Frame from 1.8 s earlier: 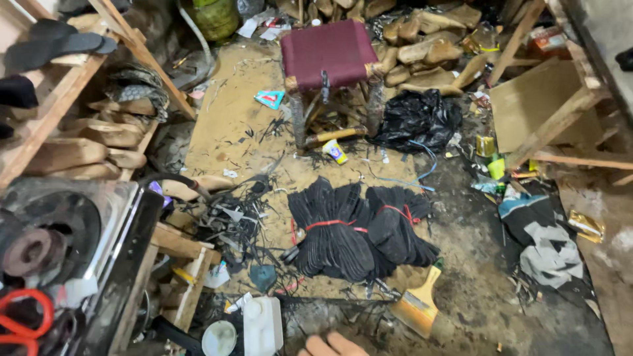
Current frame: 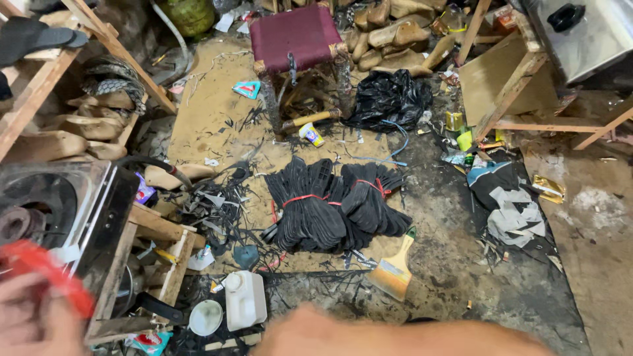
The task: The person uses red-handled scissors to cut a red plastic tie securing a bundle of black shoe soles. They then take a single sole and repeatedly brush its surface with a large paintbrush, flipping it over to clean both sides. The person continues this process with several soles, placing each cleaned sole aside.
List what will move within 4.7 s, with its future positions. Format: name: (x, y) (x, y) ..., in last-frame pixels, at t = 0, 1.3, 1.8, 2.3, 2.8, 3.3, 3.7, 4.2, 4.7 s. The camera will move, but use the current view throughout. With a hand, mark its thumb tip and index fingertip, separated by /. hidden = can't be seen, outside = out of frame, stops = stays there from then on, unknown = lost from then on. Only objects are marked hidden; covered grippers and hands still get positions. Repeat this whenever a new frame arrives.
red-handled scissors: (42, 271) (416, 264) (421, 247) (399, 255) (392, 236) (388, 239) (412, 272) (408, 253) (403, 255)
bundle of black soles: (373, 200) (373, 200) (378, 207) (383, 197) (390, 196) stops
left hand: (68, 287)/(32, 274) (321, 227)/(324, 210) (380, 193)/(366, 176) (368, 224)/(360, 196) (368, 223)/(360, 196) (369, 223)/(360, 197) (373, 219)/(364, 195) (387, 223)/(370, 187) (383, 224)/(373, 189)
right hand: (258, 342)/(262, 334) (406, 259)/(405, 273) (412, 249)/(417, 261) (408, 243)/(390, 265) (402, 226)/(380, 247) (396, 229)/(376, 250) (408, 267)/(399, 281) (414, 246)/(396, 263) (410, 247)/(394, 264)

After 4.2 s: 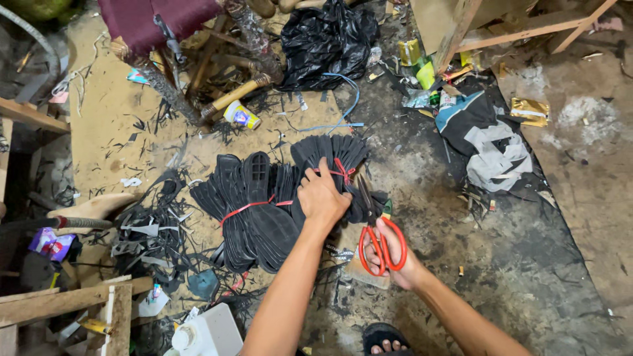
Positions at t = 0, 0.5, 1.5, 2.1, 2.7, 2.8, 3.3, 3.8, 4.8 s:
red-handled scissors: (377, 229) (372, 232) (372, 173) (361, 222) (353, 219) (354, 228) (323, 302) stops
large wooden paintbrush: (370, 263) (370, 263) (370, 263) (370, 263) (370, 263) (370, 263) (370, 263) (373, 262) (459, 263)
left hand: (348, 197)/(319, 159) (344, 199)/(323, 161) (346, 203)/(317, 159) (334, 202)/(308, 168) (334, 201)/(308, 168) (335, 201)/(309, 168) (330, 189)/(307, 163) (336, 193)/(316, 168) (303, 169)/(299, 158)
right hand: (382, 219)/(366, 244) (378, 223)/(365, 244) (354, 192)/(364, 180) (376, 204)/(354, 238) (362, 204)/(346, 231) (362, 218)/(349, 243) (341, 295)/(341, 290) (367, 275)/(404, 234) (456, 266)/(449, 261)

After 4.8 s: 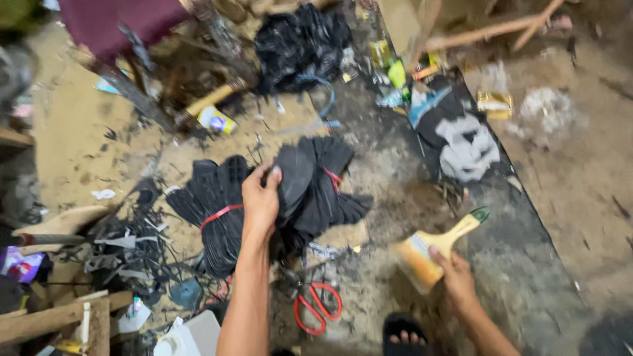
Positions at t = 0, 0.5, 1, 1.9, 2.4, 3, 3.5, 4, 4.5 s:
large wooden paintbrush: (436, 247) (553, 264) (494, 238) (481, 184) (470, 204) (477, 252) (464, 244) (441, 266) (444, 267)
black shoe sole: (291, 180) (435, 281) (377, 248) (397, 240) (397, 245) (409, 261) (311, 162) (327, 168) (327, 168)
black shoe sole: hidden hidden hidden hidden hidden hidden hidden (294, 158) (405, 228)
left hand: (280, 166)/(276, 156) (460, 306)/(439, 274) (386, 270)/(383, 237) (385, 281)/(360, 240) (392, 288)/(376, 242) (411, 278)/(393, 257) (309, 186)/(273, 154) (311, 193)/(303, 160) (389, 259)/(392, 243)
right hand: (435, 252)/(429, 248) (553, 259)/(543, 248) (481, 226)/(478, 225) (459, 188)/(466, 190) (451, 200)/(460, 203) (456, 242)/(455, 243) (441, 237)/(442, 235) (419, 271)/(423, 252) (422, 263)/(430, 252)

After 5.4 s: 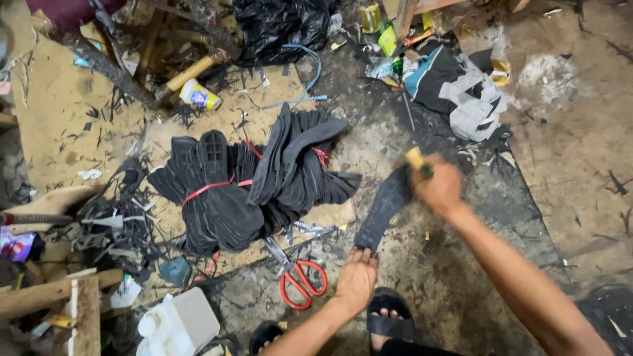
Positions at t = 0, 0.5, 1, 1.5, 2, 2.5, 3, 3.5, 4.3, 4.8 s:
large wooden paintbrush: (417, 161) (364, 242) (413, 160) (457, 168) (470, 207) (451, 202) (431, 165) (413, 193) (511, 215) (512, 213)
black shoe sole: (384, 208) (388, 202) (384, 209) (393, 197) (411, 192) (380, 214) (380, 212) (378, 216) (351, 166) (386, 216)
left hand: (370, 272)/(372, 260) (371, 274)/(372, 260) (371, 273)/(371, 260) (397, 216)/(386, 207) (413, 200)/(394, 182) (375, 242)/(357, 230) (366, 262)/(363, 237) (368, 261)/(364, 236) (343, 178)/(338, 159) (385, 232)/(396, 214)
right hand: (400, 184)/(400, 181) (379, 227)/(379, 219) (405, 175)/(409, 173) (434, 162)/(438, 170) (454, 194)/(462, 188) (431, 194)/(439, 189) (420, 181)/(426, 173) (398, 198)/(397, 189) (485, 204)/(491, 201) (494, 204)/(507, 192)

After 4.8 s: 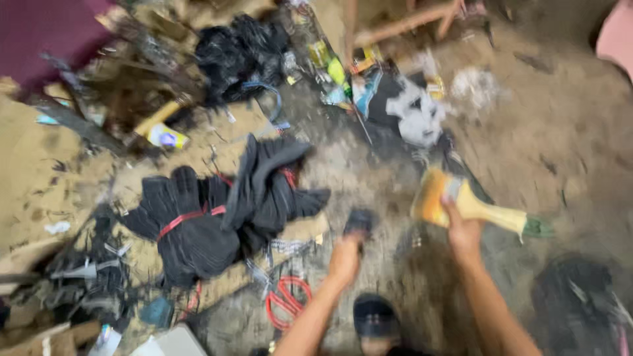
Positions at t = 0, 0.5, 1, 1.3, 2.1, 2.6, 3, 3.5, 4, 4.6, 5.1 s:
large wooden paintbrush: (463, 204) (477, 199) (454, 197) (354, 222) (378, 183) (391, 198) (426, 186) (395, 179) (396, 174) (399, 171) (394, 181)
black shoe sole: (358, 225) (159, 188) (355, 222) (344, 235) (344, 233) (346, 232) (359, 219) (357, 225) stops
left hand: (359, 241)/(366, 222) (248, 225)/(212, 220) (342, 245)/(340, 229) (328, 250)/(326, 239) (327, 249)/(327, 243) (338, 246)/(333, 232) (370, 252)/(354, 222) (343, 269)/(339, 245) (339, 270)/(337, 244) (336, 272)/(331, 250) (339, 267)/(332, 249)
right hand: (446, 198)/(456, 186) (460, 192)/(468, 183) (432, 191)/(439, 181) (353, 224)/(357, 205) (356, 202)/(362, 191) (376, 193)/(386, 181) (409, 175)/(421, 169) (386, 185)/(388, 179) (379, 179)/(379, 177) (383, 188)/(385, 185) (382, 178)/(387, 175)

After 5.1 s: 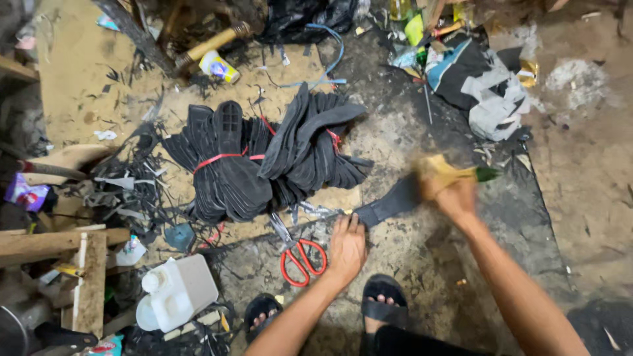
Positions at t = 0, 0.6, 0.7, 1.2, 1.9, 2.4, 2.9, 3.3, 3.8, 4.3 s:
large wooden paintbrush: (447, 172) (427, 203) (384, 218) (450, 158) (423, 182) (409, 177) (397, 258) (420, 319) (469, 298) (446, 247)
black shoe sole: (388, 203) (381, 211) (384, 194) (381, 200) (139, 147) (69, 172) (127, 191) stops
black shoe sole: hidden hidden hidden hidden hidden hidden hidden hidden (308, 136) (396, 223)
left hand: (361, 244)/(359, 224) (362, 223)/(360, 216) (361, 230)/(356, 224) (361, 226)/(357, 215) (63, 190)/(89, 186) (12, 198)/(29, 192) (174, 168)/(165, 155) (313, 131)/(301, 131) (313, 150)/(311, 131) (387, 257)/(385, 229)
right hand: (435, 166)/(441, 164) (403, 201)/(411, 194) (375, 218)/(381, 209) (426, 163)/(436, 160) (404, 185)/(412, 181) (388, 185)/(394, 178) (378, 262)/(382, 254) (399, 325)/(401, 301) (444, 299)/(451, 281) (429, 249)/(435, 242)

